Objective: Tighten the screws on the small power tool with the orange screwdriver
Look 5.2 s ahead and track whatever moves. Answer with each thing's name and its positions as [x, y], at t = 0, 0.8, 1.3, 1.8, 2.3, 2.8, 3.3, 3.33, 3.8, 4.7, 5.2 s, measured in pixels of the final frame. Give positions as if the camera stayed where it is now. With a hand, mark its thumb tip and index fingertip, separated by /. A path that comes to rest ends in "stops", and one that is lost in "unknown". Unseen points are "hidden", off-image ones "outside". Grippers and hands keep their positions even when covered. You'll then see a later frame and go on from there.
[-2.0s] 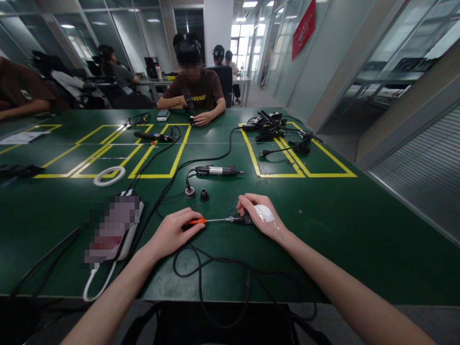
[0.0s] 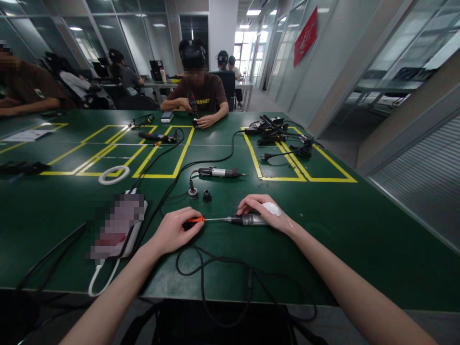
left hand: [202, 223]/[201, 224] [201, 222]/[200, 222] [201, 221]/[200, 220] [201, 220]/[202, 220] [202, 217]/[198, 218] [200, 216]/[193, 214] [196, 219]/[192, 212] [195, 219]/[191, 212] [197, 212]/[194, 211] [198, 218]/[192, 215] [196, 217]/[191, 212]

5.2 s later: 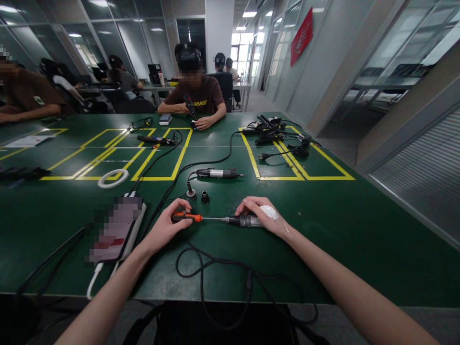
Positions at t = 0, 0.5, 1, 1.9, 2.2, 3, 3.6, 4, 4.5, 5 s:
left hand: [194, 219]/[189, 213] [195, 213]/[190, 214] [194, 217]/[192, 212] [193, 221]/[190, 213] [197, 213]/[191, 215] [199, 220]/[191, 222] stops

